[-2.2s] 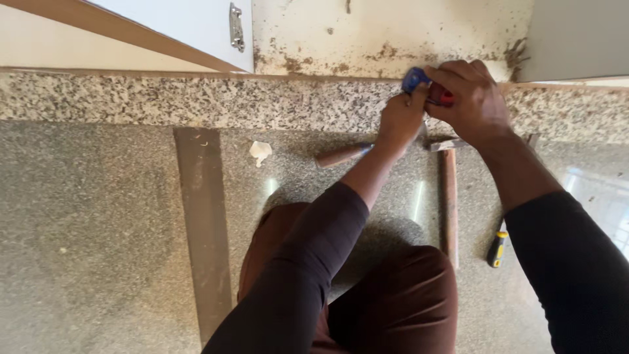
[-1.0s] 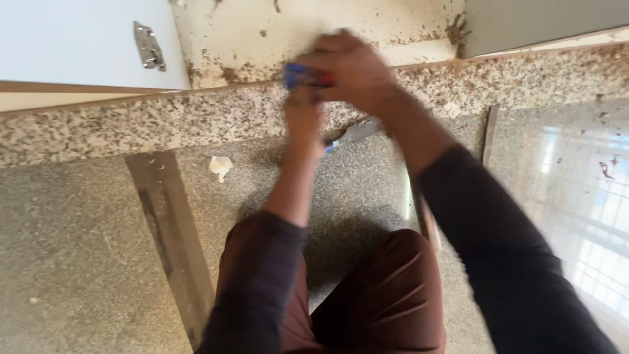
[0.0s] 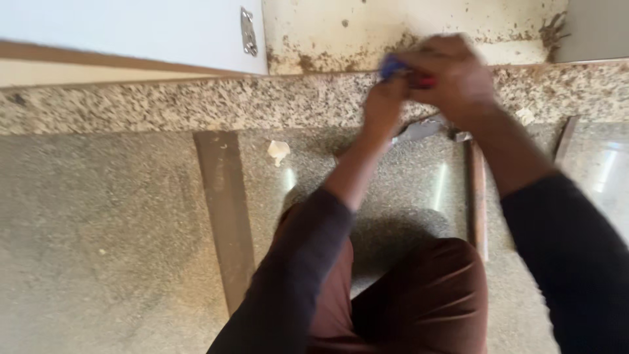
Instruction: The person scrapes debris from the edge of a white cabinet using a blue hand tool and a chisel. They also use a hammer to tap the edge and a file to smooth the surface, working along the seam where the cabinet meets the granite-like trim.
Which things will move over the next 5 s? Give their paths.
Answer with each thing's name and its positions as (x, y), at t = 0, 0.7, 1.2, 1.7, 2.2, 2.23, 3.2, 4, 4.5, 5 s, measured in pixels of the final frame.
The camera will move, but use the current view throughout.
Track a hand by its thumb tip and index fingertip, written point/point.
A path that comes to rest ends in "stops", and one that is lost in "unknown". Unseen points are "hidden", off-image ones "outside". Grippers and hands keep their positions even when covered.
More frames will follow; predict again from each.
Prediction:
blue and red hand plane: (410, 74) (330, 78) (375, 76) (403, 73) (412, 79) (414, 78) (368, 78) (365, 79) (372, 73) (379, 78)
left hand: (401, 77)/(408, 98) (319, 86)/(340, 99) (362, 78)/(377, 98) (387, 76)/(396, 99) (402, 71)/(406, 92) (392, 72)/(399, 93) (359, 82)/(377, 87) (355, 88)/(369, 97) (361, 76)/(375, 96) (365, 80)/(376, 103)
right hand: (398, 90)/(395, 55) (334, 99)/(320, 69) (367, 95)/(363, 62) (391, 93)/(384, 52) (390, 88)/(385, 47) (386, 88)/(380, 48) (367, 100)/(356, 65) (356, 99)/(349, 64) (363, 91)/(354, 53) (360, 93)/(356, 56)

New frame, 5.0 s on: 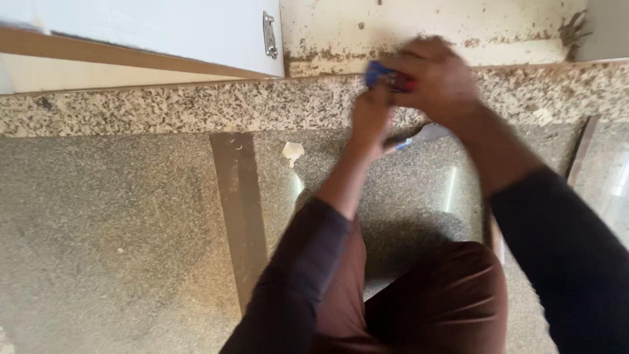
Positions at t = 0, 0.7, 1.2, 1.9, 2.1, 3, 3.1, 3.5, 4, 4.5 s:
blue and red hand plane: (393, 79) (332, 78) (317, 84) (387, 85) (314, 79) (344, 76) (308, 74) (393, 73) (421, 79) (399, 80)
left hand: (378, 81)/(389, 103) (325, 83)/(336, 103) (313, 88)/(326, 105) (368, 84)/(377, 106) (309, 81)/(320, 93) (331, 81)/(342, 88) (301, 76)/(310, 95) (383, 77)/(389, 98) (407, 80)/(413, 102) (393, 80)/(409, 94)
right hand: (375, 93)/(371, 57) (335, 98)/(327, 67) (319, 97)/(302, 67) (371, 97)/(372, 63) (318, 98)/(308, 65) (335, 94)/(329, 60) (315, 95)/(305, 65) (382, 90)/(381, 57) (402, 91)/(407, 57) (390, 95)/(387, 61)

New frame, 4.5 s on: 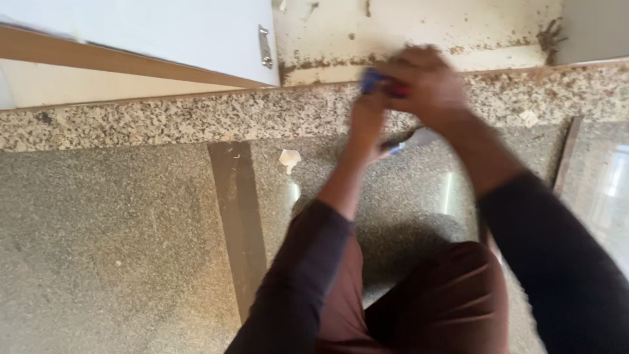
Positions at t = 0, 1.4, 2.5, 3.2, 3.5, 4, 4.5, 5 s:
blue and red hand plane: (388, 85) (458, 79) (306, 89) (318, 87) (442, 78) (323, 84) (305, 87) (321, 87)
left hand: (383, 85)/(398, 97) (440, 79)/(441, 92) (304, 90)/(317, 100) (313, 91)/(324, 106) (425, 78)/(427, 89) (321, 87)/(334, 96) (306, 90)/(321, 100) (322, 88)/(332, 91)
right hand: (380, 99)/(375, 67) (433, 97)/(437, 60) (307, 101)/(300, 75) (322, 102)/(314, 74) (423, 93)/(426, 62) (325, 99)/(319, 74) (313, 97)/(306, 73) (325, 99)/(319, 70)

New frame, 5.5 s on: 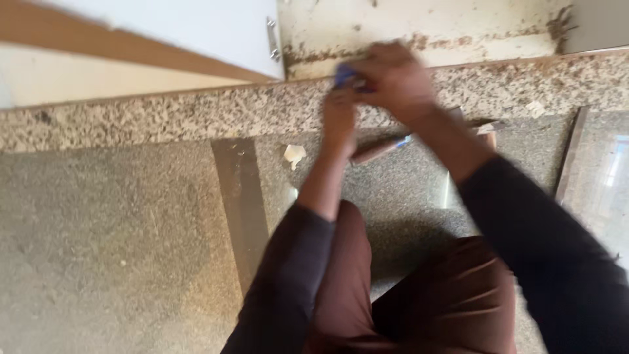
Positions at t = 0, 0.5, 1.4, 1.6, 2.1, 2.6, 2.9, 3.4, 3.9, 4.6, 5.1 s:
blue and red hand plane: (361, 79) (421, 73) (308, 85) (360, 82) (341, 85) (318, 80) (392, 76) (402, 76) (354, 74) (383, 78) (337, 87)
left hand: (349, 82)/(364, 89) (407, 74)/(409, 91) (311, 88)/(320, 95) (353, 84)/(367, 90) (338, 85)/(349, 97) (312, 86)/(322, 98) (378, 81)/(384, 94) (383, 81)/(389, 95) (349, 80)/(359, 87) (374, 80)/(382, 82) (334, 84)/(347, 90)
right hand: (350, 91)/(346, 64) (403, 85)/(400, 57) (314, 97)/(309, 70) (360, 96)/(351, 67) (346, 96)/(337, 70) (321, 91)/(313, 68) (371, 86)/(372, 56) (380, 94)/(382, 62) (357, 91)/(351, 63) (374, 94)/(373, 65) (338, 98)/(331, 69)

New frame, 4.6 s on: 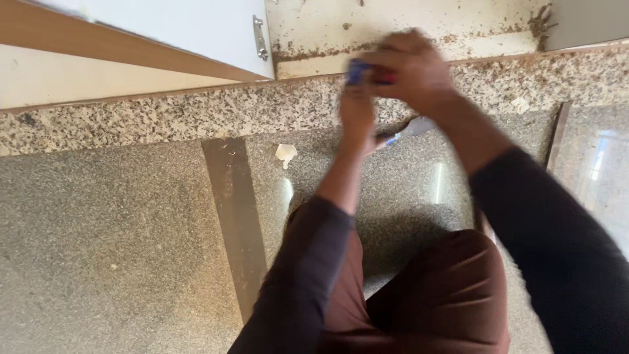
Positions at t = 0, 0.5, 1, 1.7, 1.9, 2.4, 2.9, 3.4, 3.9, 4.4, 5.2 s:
blue and red hand plane: (374, 74) (329, 82) (306, 80) (327, 86) (386, 77) (364, 73) (348, 75) (351, 82) (400, 116) (353, 78) (364, 71)
left hand: (365, 75)/(373, 78) (325, 80)/(339, 86) (307, 87)/(318, 96) (321, 85)/(333, 96) (371, 78)/(381, 88) (354, 79)/(363, 92) (341, 80)/(351, 90) (327, 94)/(327, 97) (346, 110)/(339, 72) (353, 112)/(347, 58) (365, 98)/(374, 55)
right hand: (366, 90)/(364, 61) (330, 94)/(322, 65) (313, 99)/(304, 68) (326, 94)/(319, 68) (368, 90)/(369, 59) (352, 90)/(347, 60) (341, 87)/(332, 58) (349, 104)/(353, 67) (419, 107)/(403, 112) (381, 73)/(361, 74) (392, 70)/(373, 92)

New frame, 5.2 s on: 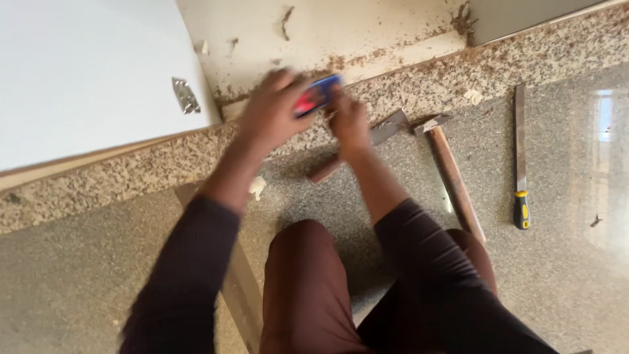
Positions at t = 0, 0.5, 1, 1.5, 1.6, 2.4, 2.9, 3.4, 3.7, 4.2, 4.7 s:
blue and red hand plane: (312, 97) (376, 80) (416, 68) (394, 68) (441, 57) (412, 62) (376, 81) (276, 103) (421, 58) (398, 69) (340, 79)
left hand: (317, 123)/(314, 83) (369, 102)/(366, 65) (413, 86)/(413, 51) (399, 89)/(400, 51) (432, 77)/(434, 40) (405, 88)/(405, 50) (371, 99)/(369, 64) (292, 127)/(286, 88) (415, 86)/(417, 41) (395, 92)/(396, 52) (362, 101)/(360, 59)
right hand: (340, 91)/(327, 114) (399, 73)/(382, 94) (443, 57)/(424, 78) (426, 60)/(411, 84) (460, 46)/(441, 70) (435, 53)/(417, 76) (398, 67)/(385, 92) (311, 98)/(306, 119) (445, 52)/(427, 74) (425, 56)/(407, 84) (380, 66)/(367, 91)

